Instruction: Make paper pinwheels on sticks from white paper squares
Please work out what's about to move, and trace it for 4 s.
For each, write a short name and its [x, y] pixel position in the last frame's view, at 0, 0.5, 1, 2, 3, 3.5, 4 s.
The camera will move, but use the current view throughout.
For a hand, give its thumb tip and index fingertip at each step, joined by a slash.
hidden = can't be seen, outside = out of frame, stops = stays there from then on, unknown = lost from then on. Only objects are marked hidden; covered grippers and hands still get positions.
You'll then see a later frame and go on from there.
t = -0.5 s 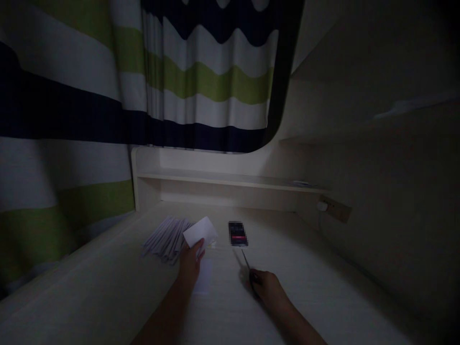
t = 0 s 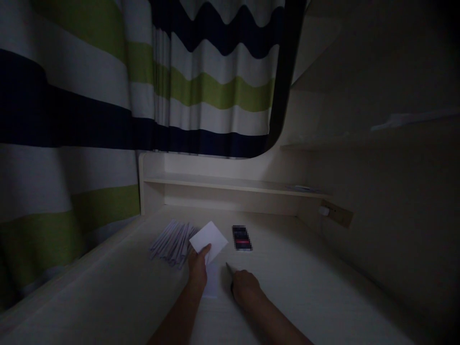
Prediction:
white paper pinwheel sheet: [209, 241] [216, 245] [250, 258] [253, 263] [254, 268] stops
black-handled scissors: [233, 276] [245, 288] stops
left hand: [210, 244]/[207, 238] [218, 248]/[217, 242] [250, 263]/[251, 256] [256, 272]/[258, 266] [254, 271]/[254, 266] [254, 266]/[255, 264] [253, 269]/[255, 268]
right hand: [236, 284]/[233, 282] [247, 266]/[244, 270] [263, 254]/[257, 265] [260, 271]/[257, 278] [267, 259]/[265, 262] [267, 271]/[258, 261] [265, 272]/[256, 260]

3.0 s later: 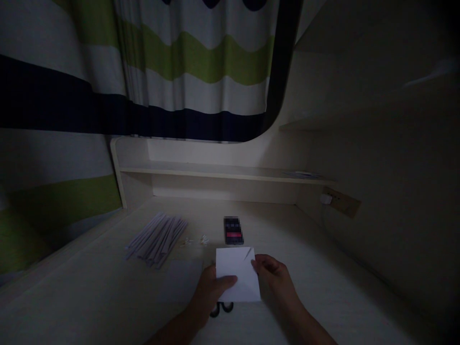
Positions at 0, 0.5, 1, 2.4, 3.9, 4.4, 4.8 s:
white paper pinwheel sheet: [237, 272] [235, 273] [234, 273] [234, 273] [239, 291] [238, 295] [237, 298]
left hand: [236, 278]/[238, 269] [235, 273]/[239, 267] [235, 275]/[239, 271] [236, 276]/[238, 268] [239, 296]/[236, 281] [238, 300]/[235, 286] [238, 306]/[236, 283]
right hand: [253, 262]/[252, 264] [252, 278]/[242, 266] [249, 278]/[239, 264] [254, 279]/[246, 262] [244, 289]/[245, 270] [242, 295]/[243, 273] [242, 299]/[242, 273]

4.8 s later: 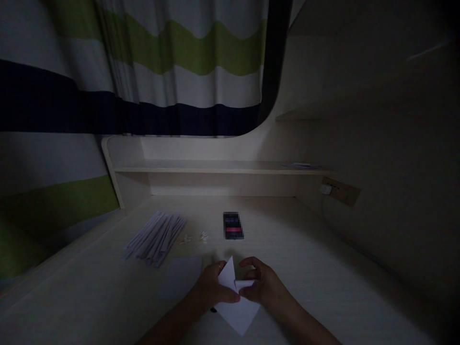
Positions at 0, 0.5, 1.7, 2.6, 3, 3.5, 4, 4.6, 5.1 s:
white paper pinwheel sheet: [237, 292] [232, 269] [231, 274] [231, 274] [231, 273] [231, 271] [234, 275] [238, 289] [240, 301]
left hand: [238, 300]/[235, 278] [232, 269]/[233, 264] [234, 272]/[235, 263] [234, 273]/[234, 265] [233, 273]/[232, 265] [232, 270]/[230, 263] [235, 274]/[230, 268] [232, 274]/[222, 244] [240, 301]/[237, 260]
right hand: [242, 294]/[241, 267] [250, 260]/[249, 262] [248, 278]/[232, 264] [246, 279]/[231, 266] [245, 278]/[231, 266] [244, 273]/[241, 260] [238, 273]/[243, 277] [244, 286]/[248, 287] [245, 297]/[247, 299]

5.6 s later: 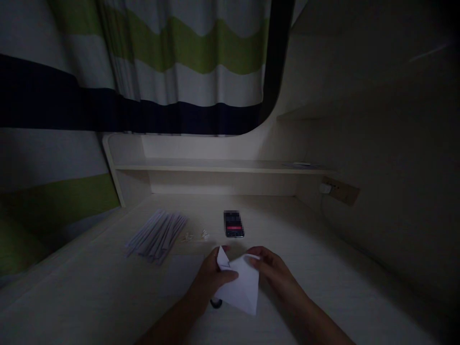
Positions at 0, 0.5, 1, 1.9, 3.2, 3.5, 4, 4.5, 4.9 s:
white paper pinwheel sheet: [238, 278] [236, 271] [235, 272] [234, 271] [234, 270] [237, 272] [239, 274] [242, 289] [241, 296]
left hand: [235, 275]/[229, 250] [234, 266]/[231, 253] [234, 269]/[227, 253] [233, 272]/[227, 253] [232, 267]/[224, 250] [236, 272]/[229, 253] [237, 273]/[229, 255] [237, 287]/[232, 252] [240, 298]/[240, 264]
right hand: [250, 261]/[249, 258] [249, 260]/[249, 262] [248, 274]/[236, 261] [247, 279]/[235, 268] [247, 268]/[249, 267] [240, 270]/[246, 274] [240, 272]/[243, 276] [243, 288]/[244, 291] [243, 296]/[246, 301]

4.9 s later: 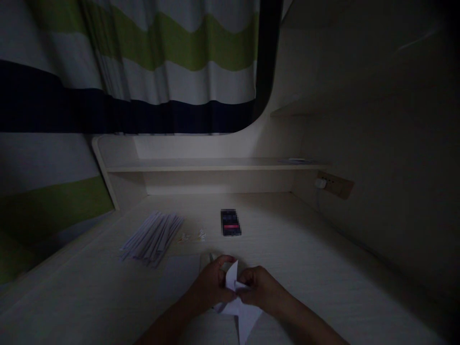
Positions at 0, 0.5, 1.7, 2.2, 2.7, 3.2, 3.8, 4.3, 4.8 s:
white paper pinwheel sheet: [237, 295] [230, 262] [229, 266] [228, 266] [228, 267] [229, 267] [231, 265] [232, 272] [232, 274]
left hand: [236, 297]/[236, 263] [226, 261]/[221, 247] [230, 267]/[228, 259] [229, 268]/[223, 256] [230, 271]/[222, 256] [232, 269]/[224, 254] [230, 265]/[218, 250] [233, 272]/[223, 253] [232, 274]/[224, 253]
right hand: [239, 295]/[242, 300] [251, 248]/[250, 253] [244, 272]/[236, 264] [238, 276]/[229, 265] [236, 276]/[229, 273] [237, 275]/[231, 273] [239, 262]/[244, 268] [235, 272]/[237, 273] [235, 275]/[235, 275]

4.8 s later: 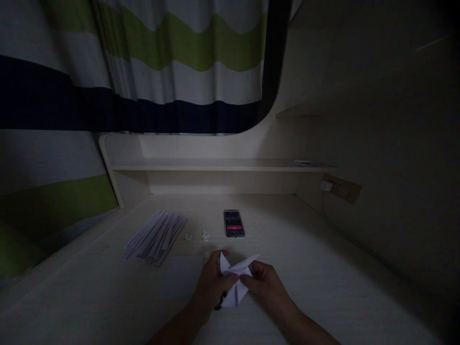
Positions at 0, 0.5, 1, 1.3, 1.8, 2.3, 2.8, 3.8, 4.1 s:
white paper pinwheel sheet: [236, 276] [235, 274] [229, 261] [201, 237] [209, 245] [212, 243] [213, 246] [227, 264] [227, 264]
black-handled scissors: [221, 300] [221, 300] [221, 300] [212, 286] [226, 292] [245, 269] [254, 259] [251, 282] [251, 283]
left hand: [237, 276]/[228, 255] [234, 275]/[226, 253] [223, 259]/[217, 246] [199, 238]/[193, 233] [207, 244]/[204, 236] [209, 244]/[209, 241] [210, 245]/[204, 237] [228, 265]/[219, 249] [228, 265]/[218, 250]
right hand: [240, 278]/[240, 277] [239, 273]/[241, 275] [247, 256]/[244, 266] [228, 296]/[217, 286] [244, 312]/[229, 292] [252, 275]/[248, 273] [257, 259]/[258, 249] [243, 276]/[244, 293] [243, 279]/[243, 293]

